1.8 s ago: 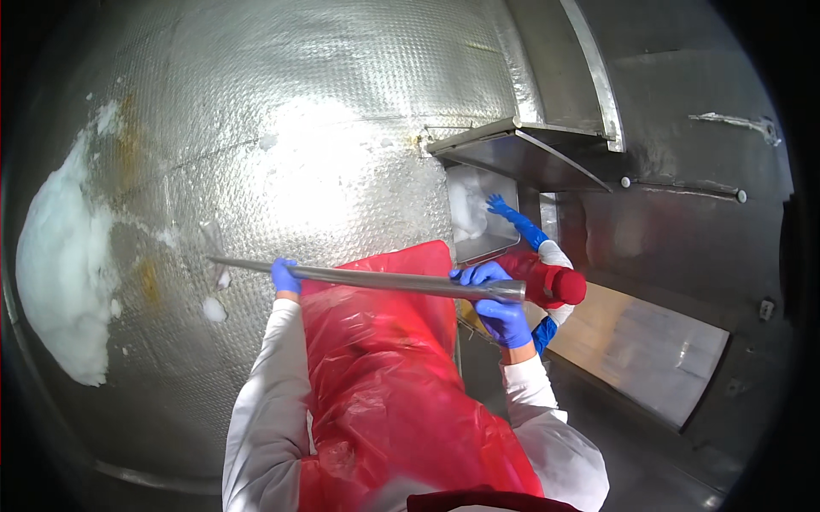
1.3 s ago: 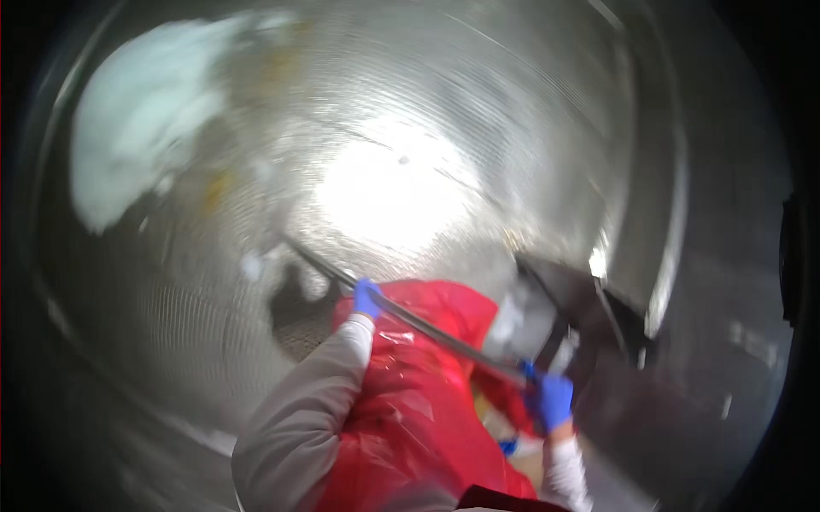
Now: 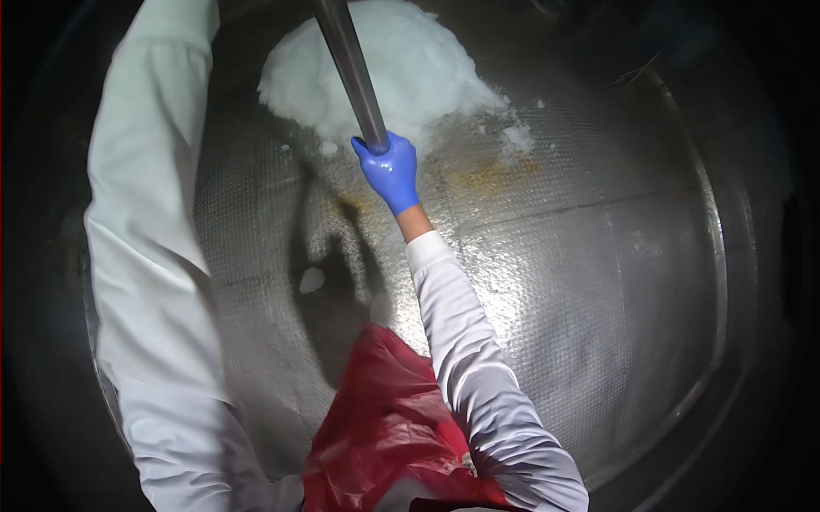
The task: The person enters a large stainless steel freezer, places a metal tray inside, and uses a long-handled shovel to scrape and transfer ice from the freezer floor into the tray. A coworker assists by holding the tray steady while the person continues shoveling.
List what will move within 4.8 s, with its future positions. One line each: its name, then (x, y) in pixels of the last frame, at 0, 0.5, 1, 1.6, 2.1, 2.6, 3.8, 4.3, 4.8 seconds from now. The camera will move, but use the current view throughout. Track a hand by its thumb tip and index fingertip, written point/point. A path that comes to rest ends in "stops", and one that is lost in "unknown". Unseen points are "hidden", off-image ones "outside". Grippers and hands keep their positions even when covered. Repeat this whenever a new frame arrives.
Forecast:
long-handled steel ice shovel: (336, 26) (365, 201) (370, 190) (387, 289) (391, 83) (413, 49) (424, 268) (403, 409) (420, 424)
large rounded ice chunk: hidden hidden hidden hidden hidden hidden (455, 172) (468, 296) (469, 482)
medium ice clump: hidden hidden hidden (346, 238) (359, 273) (359, 273) (359, 273) (366, 290) (361, 299)
right hand: (355, 148)/(367, 148) (371, 311)/(374, 317) (369, 309)/(375, 318) (415, 440)/(423, 442) (451, 314)/(459, 311) (402, 141)/(411, 152) (419, 409)/(425, 410) outside outside/(444, 505)

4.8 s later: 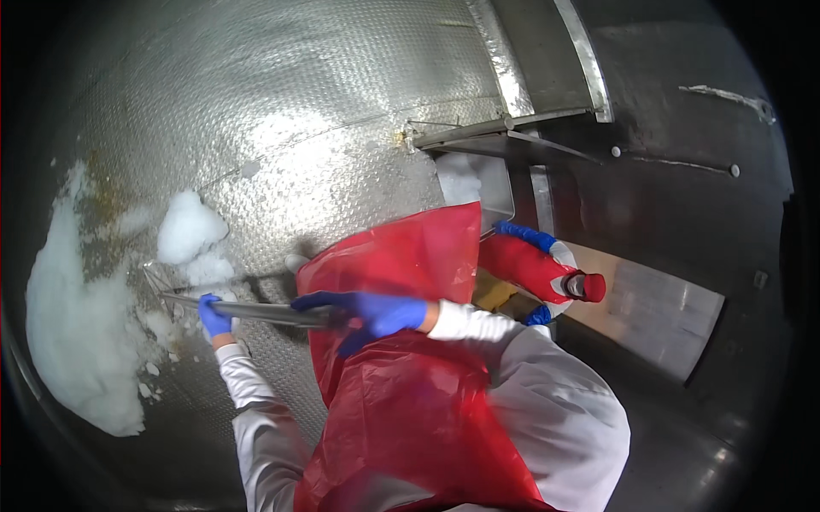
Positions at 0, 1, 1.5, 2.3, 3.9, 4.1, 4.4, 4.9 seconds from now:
long-handled steel ice shovel: (241, 310) (444, 282) (417, 283) (525, 244) (610, 272) (618, 263) (585, 226) (588, 221)
large rounded ice chunk: (190, 228) (190, 228) (190, 228) (437, 195) (552, 224) hidden hidden hidden
left hand: (210, 296)/(212, 300) (386, 264)/(388, 268) (345, 265)/(349, 268) (458, 222)/(458, 224) (575, 248)/(575, 249) (593, 243)/(594, 245) (546, 231)/(546, 235) (514, 247)/(507, 242)
right hand: (335, 351)/(303, 308) (549, 296)/(554, 299) (538, 300)/(539, 299) (610, 272)/(611, 272) (721, 346)/(719, 333) (725, 331)/(726, 321) (626, 239)/(628, 241) (600, 216)/(603, 215)

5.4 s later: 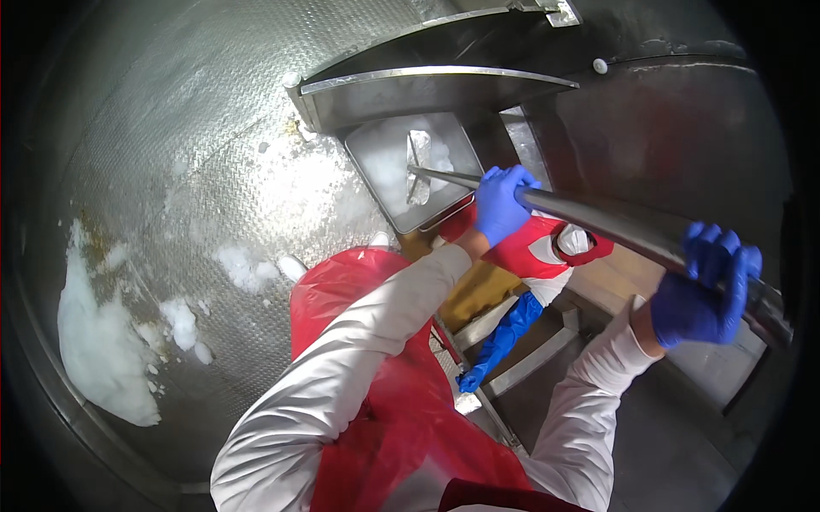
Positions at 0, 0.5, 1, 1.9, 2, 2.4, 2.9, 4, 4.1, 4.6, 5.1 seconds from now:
long-handled steel ice shovel: (525, 196) (478, 155) (491, 180) (473, 192) (473, 195) (474, 205) (472, 199) (329, 341) (287, 364) (167, 375) (182, 346)
medium ice clump: (179, 323) (179, 323) (179, 323) (179, 323) (179, 323) (179, 323) (179, 323) (179, 323) (179, 323) (179, 323) (137, 347)
left hand: (535, 186)/(525, 183) (293, 301)/(291, 296) (272, 328)/(268, 325) (280, 327)/(275, 326) (281, 328)/(276, 327) (287, 327)/(283, 326) (288, 329)/(283, 328) (385, 266)/(368, 246) (343, 297)/(338, 289) (178, 357)/(176, 354) (192, 328)/(187, 330)
right hand: (732, 252)/(720, 272) (476, 136)/(484, 143) (472, 161)/(478, 172) (435, 198)/(445, 206) (437, 202)/(444, 209) (434, 217)/(444, 226) (430, 216)/(441, 222) outside outside (183, 389)/(180, 378) (202, 359)/(199, 356)

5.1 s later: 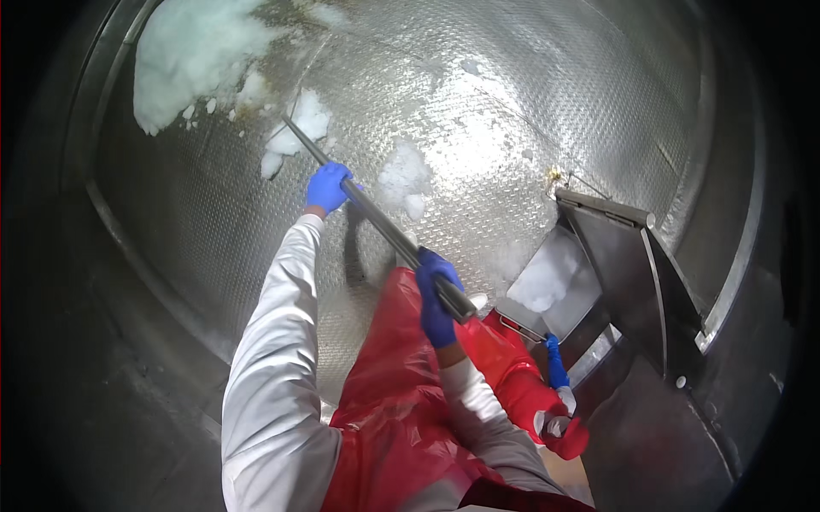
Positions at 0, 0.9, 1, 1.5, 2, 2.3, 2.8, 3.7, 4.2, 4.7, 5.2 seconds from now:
long-handled steel ice shovel: (356, 197) (605, 345) (614, 357) (427, 275) (292, 228) (392, 268) (473, 314) (496, 330) (598, 405) (575, 391) (411, 283)
medium ice clump: (305, 122) (566, 296) (580, 308) hidden hidden hidden hidden hidden hidden hidden hidden
small ice lump: (270, 164) (270, 164) (270, 164) (270, 164) (270, 164) hidden hidden hidden (590, 375) hidden hidden
left hand: (356, 183)/(348, 176) (589, 333)/(586, 330) (599, 343)/(596, 339) (426, 270)/(418, 263) (299, 217)/(287, 212) (368, 241)/(358, 238) (434, 280)/(430, 271) (439, 285)/(440, 275) (570, 380)/(570, 375) (539, 361)/(538, 351) (418, 270)/(417, 262)
right hand: (421, 272)/(425, 267) (691, 451)/(689, 450) (695, 463)/(694, 462) (608, 369)/(604, 365) (325, 270)/(331, 268) (441, 310)/(445, 313) (524, 362)/(525, 362) (570, 393)/(568, 397) (632, 501)/(629, 499) (630, 487)/(629, 481) (570, 397)/(565, 378)

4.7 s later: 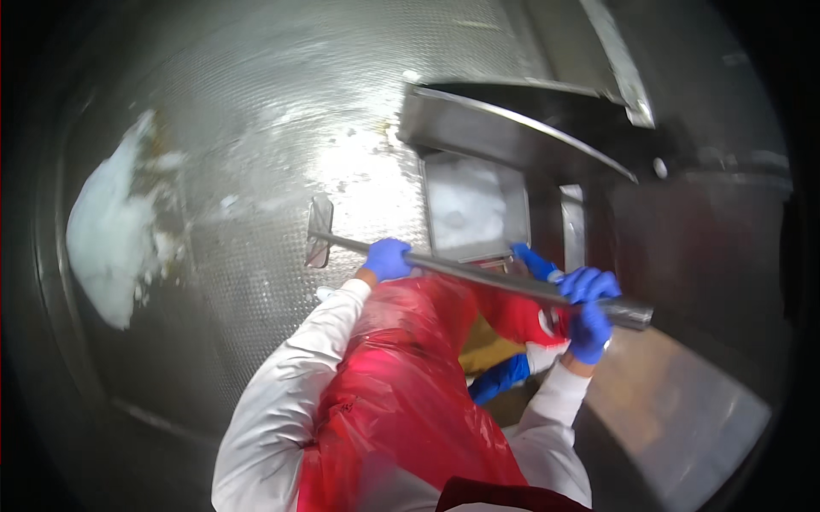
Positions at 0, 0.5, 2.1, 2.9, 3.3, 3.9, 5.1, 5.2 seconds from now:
long-handled steel ice shovel: (415, 260) (242, 274) (36, 252) (119, 218) (131, 219) (137, 204) (307, 170) (330, 162)
large clump of crushed ice: hidden hidden hidden (97, 217) (101, 218) (137, 170) (273, 156) (286, 148)
left hand: (411, 268)/(406, 261) (276, 270)/(275, 266) unknown
right hand: (588, 312)/(586, 306) (277, 250)/(279, 242) (70, 241)/(74, 237) (147, 222)/(150, 217) (152, 228)/(158, 224) (116, 229)/(139, 225) (416, 174)/(426, 182) (477, 151)/(489, 163)

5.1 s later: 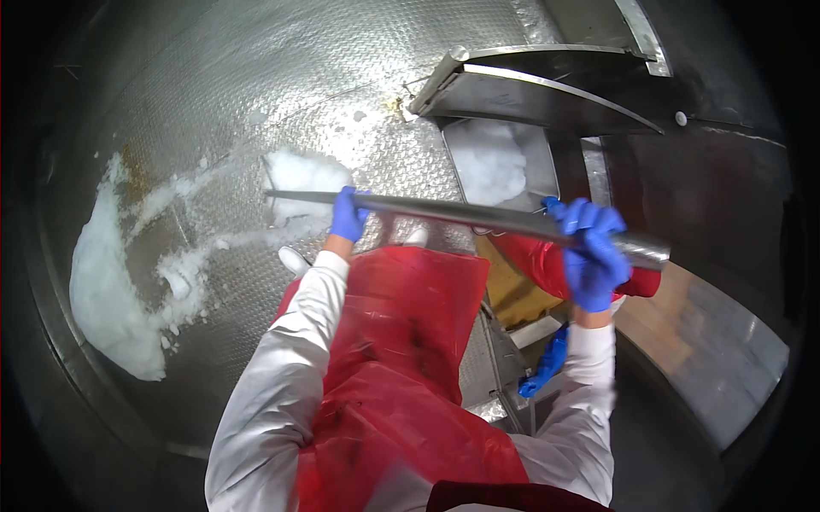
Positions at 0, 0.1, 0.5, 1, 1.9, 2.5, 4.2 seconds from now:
long-handled steel ice shovel: (378, 202) (417, 191) (486, 217) (227, 293) (190, 305) (326, 262) (640, 197)
large clump of crushed ice: (307, 183) (334, 175) (372, 194) hidden hidden hidden hidden
small heap of crushed ice: (179, 282) (179, 282) (179, 282) (179, 282) (139, 300) (249, 221) hidden
left hand: (351, 185)/(360, 189) (390, 179)/(398, 181) (476, 181)/(483, 182) (242, 271)/(244, 271) (200, 287)/(204, 289) (302, 235)/(308, 236) (600, 192)/(610, 202)
right hand: (595, 239)/(599, 243) (672, 231)/(672, 234) unknown

